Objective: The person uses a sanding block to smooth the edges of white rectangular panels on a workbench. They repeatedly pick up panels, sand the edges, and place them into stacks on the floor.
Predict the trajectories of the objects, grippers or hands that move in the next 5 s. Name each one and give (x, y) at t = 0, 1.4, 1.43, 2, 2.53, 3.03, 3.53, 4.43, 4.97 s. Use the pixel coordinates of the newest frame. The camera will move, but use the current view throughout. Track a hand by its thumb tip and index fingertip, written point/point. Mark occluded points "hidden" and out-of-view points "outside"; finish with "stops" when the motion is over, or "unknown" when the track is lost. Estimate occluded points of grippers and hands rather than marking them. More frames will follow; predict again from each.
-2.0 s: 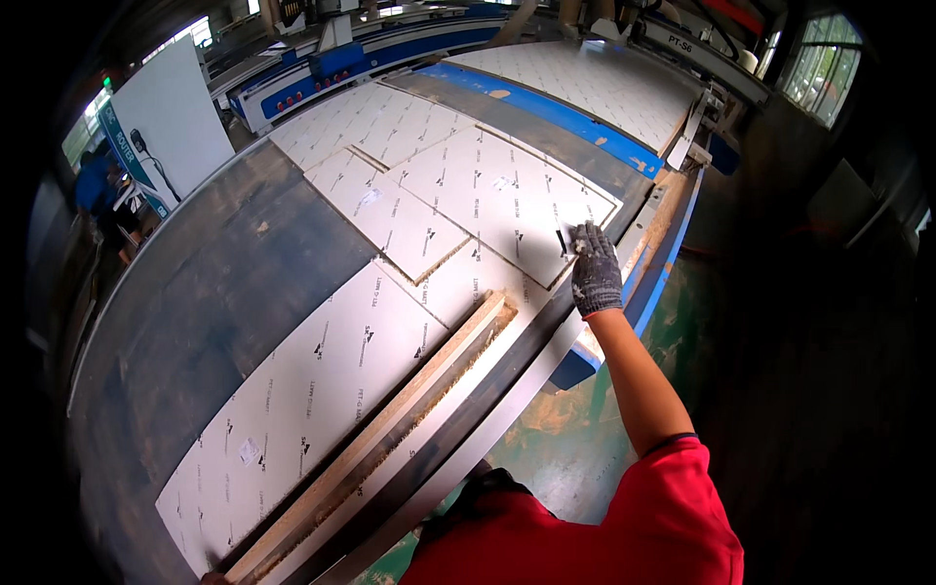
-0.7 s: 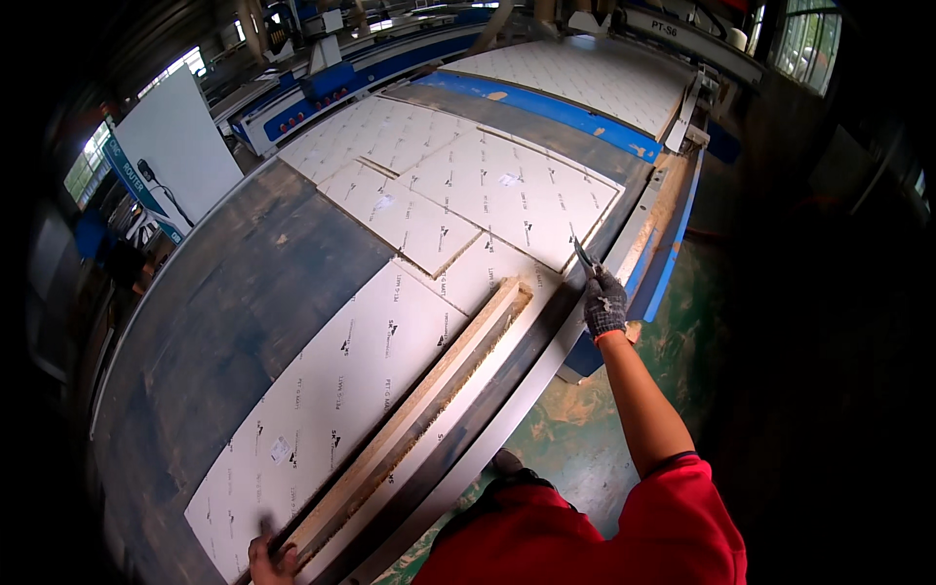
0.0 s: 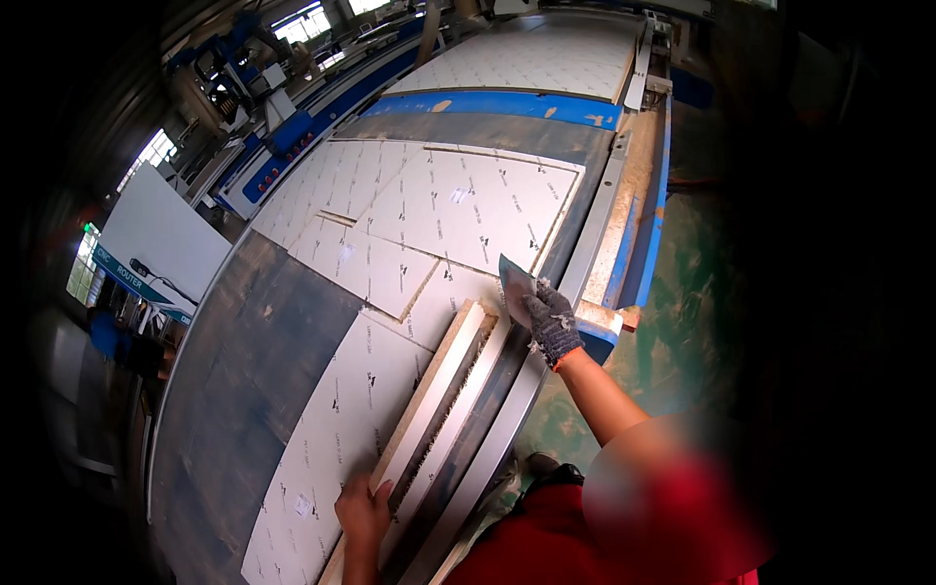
folded sandpaper pad: (516, 291) (495, 290) (496, 286) (497, 290) (502, 293) (493, 289) (506, 289) (514, 282) (517, 229)
long narrow white panel: (417, 417) (441, 434) (442, 430) (439, 436) hidden hidden hidden (441, 434) (438, 433)
left hand: (389, 484)/(371, 486) (410, 493)/(394, 494) stops
right hand: (526, 298)/(527, 285) (501, 290)/(503, 291) (500, 286)/(503, 287) (492, 291)/(502, 300) (499, 291)/(505, 302) (488, 295)/(504, 307) (507, 281)/(513, 279) (512, 274)/(519, 275) (528, 215)/(525, 224)

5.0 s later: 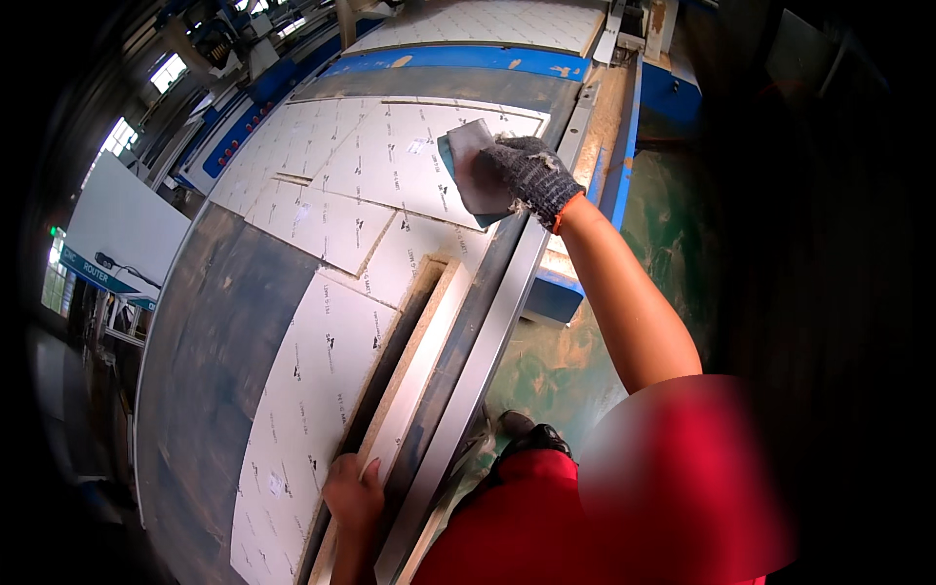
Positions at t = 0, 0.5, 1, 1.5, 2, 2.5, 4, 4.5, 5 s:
folded sandpaper pad: (474, 171) (546, 276) (538, 280) (529, 286) (520, 292) stops
long narrow white panel: (402, 395) (396, 384) (394, 384) (395, 385) (399, 385) (398, 387) (380, 418) (389, 420) (405, 406)
left hand: (375, 462)/(357, 462) (364, 461)/(349, 459) (358, 462)/(348, 460) (356, 467)/(348, 466) (359, 466)/(348, 466) (358, 464)/(347, 465) (348, 468)/(340, 475) (351, 464)/(340, 477) (365, 468)/(352, 462)
right hand: (485, 155)/(483, 166) (559, 272)/(551, 263) (546, 267)/(543, 271) (481, 271)/(483, 254) (484, 242)/(477, 238) (467, 279)/(467, 275) (547, 269)/(548, 253) (543, 267)/(547, 249) (543, 254)/(553, 230)

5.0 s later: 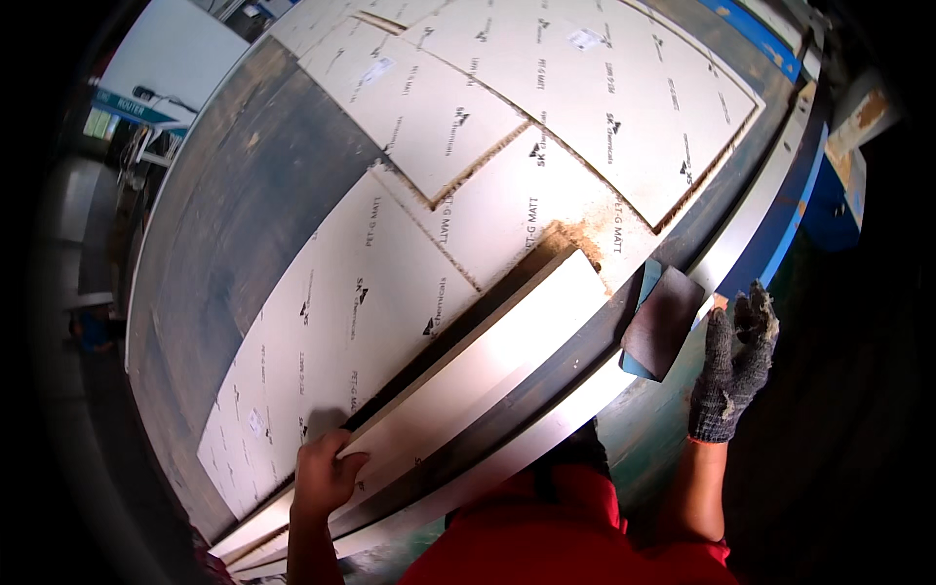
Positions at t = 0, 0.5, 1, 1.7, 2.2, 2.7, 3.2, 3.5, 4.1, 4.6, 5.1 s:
folded sandpaper pad: (661, 320) (698, 307) (587, 263) (569, 276) (481, 337) (384, 410) (376, 435) (309, 480) (292, 489) (279, 493) (247, 525)
long narrow white panel: (439, 388) (446, 378) (441, 370) (471, 351) (475, 344) (369, 450) (379, 431) (343, 460) (312, 473) (305, 478) (242, 513)
left hand: (365, 454)/(351, 443) (375, 446)/(359, 434) (379, 453)/(361, 451) (381, 463)/(362, 465) (383, 461)/(363, 459) (379, 479)/(358, 471) (299, 517)/(283, 510) (300, 517)/(286, 514) (288, 517)/(276, 517) (280, 522)/(265, 514) outside
right hand: (716, 314)/(744, 289) (689, 301)/(709, 281) (610, 298)/(589, 254) (579, 325)/(563, 273) (508, 384)/(475, 337) (419, 442)/(393, 414) (415, 448)/(385, 422) (343, 498)/(314, 478) (319, 504)/(296, 488) (309, 511)/(282, 495) (275, 538)/(246, 525)

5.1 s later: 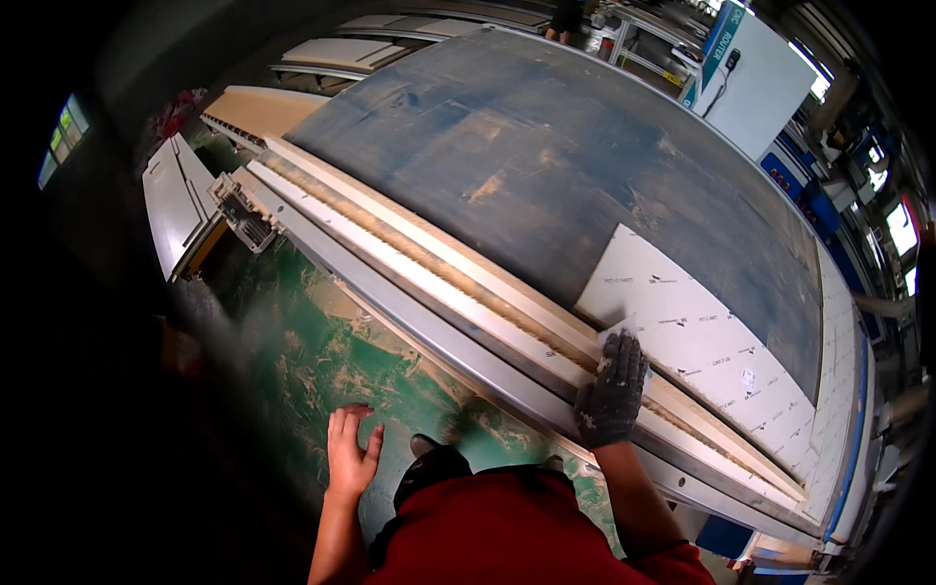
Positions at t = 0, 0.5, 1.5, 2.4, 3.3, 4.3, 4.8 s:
folded sandpaper pad: (617, 341) (413, 204) (248, 147) (327, 171) (264, 132) (359, 188) hidden
long narrow white panel: (534, 307) (534, 307) (534, 307) (377, 200) (307, 135) (311, 131) (311, 151)
left hand: (378, 429)/(370, 414) (257, 380)/(250, 367) (183, 254)/(183, 246) (267, 142)/(275, 126) (257, 127)/(264, 123) (273, 150)/(285, 129) (274, 167)/(294, 156)
right hand: (594, 383)/(615, 338) (393, 244)/(407, 204) (245, 158)/(249, 143) (323, 180)/(327, 164) (273, 125)/(281, 117) (350, 198)/(362, 185) (318, 197)/(323, 183)

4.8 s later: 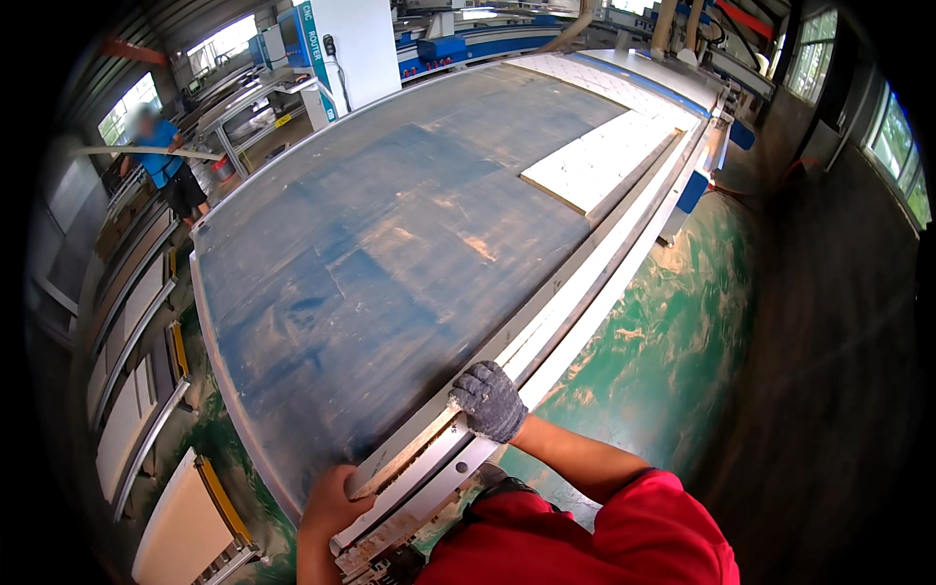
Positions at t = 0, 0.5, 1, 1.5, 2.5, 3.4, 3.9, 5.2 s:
long narrow white panel: (563, 292) (556, 309) (537, 357) outside hidden hidden hidden hidden
left hand: (372, 499)/(353, 472) (377, 534)/(354, 504) (350, 584)/(314, 552) outside outside outside outside outside
right hand: (466, 409)/(455, 396) (551, 337)/(548, 334) (562, 310)/(542, 309) (543, 336)/(502, 329) unknown

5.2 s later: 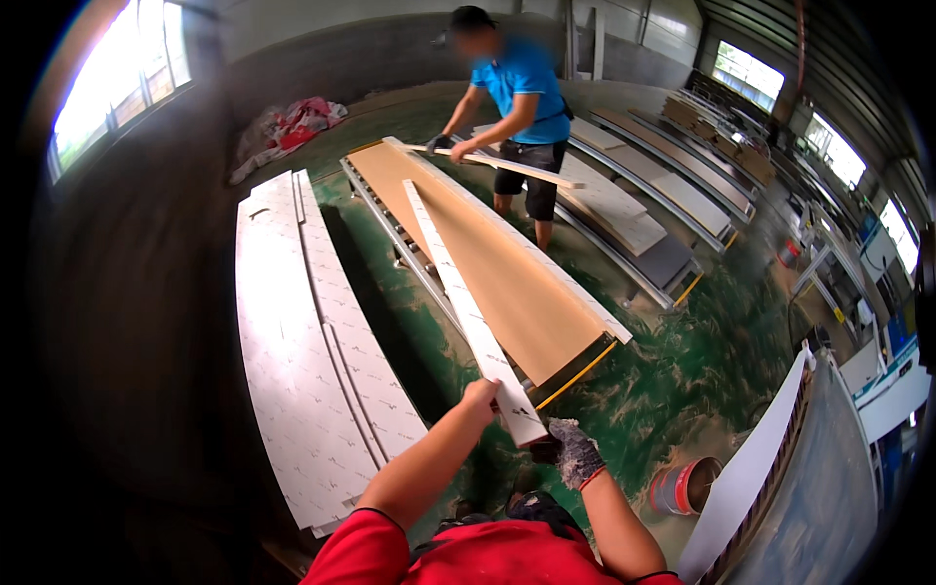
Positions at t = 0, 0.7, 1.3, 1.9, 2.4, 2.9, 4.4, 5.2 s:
long narrow white panel: (468, 314) (549, 290) (552, 281) (536, 237) (536, 237) hidden hidden hidden
left hand: (498, 378)/(501, 381) (465, 433)/(458, 441) (452, 432)/(448, 440) (459, 394)/(453, 401) (472, 379)/(468, 384) (541, 380)/(537, 383) (653, 455)/(648, 455) (653, 458)/(647, 458)
right hand: (552, 422)/(543, 423) (562, 377)/(559, 379) (556, 359)/(549, 363) (598, 421)/(591, 424) (608, 466)/(612, 475) (621, 511)/(616, 512) unknown

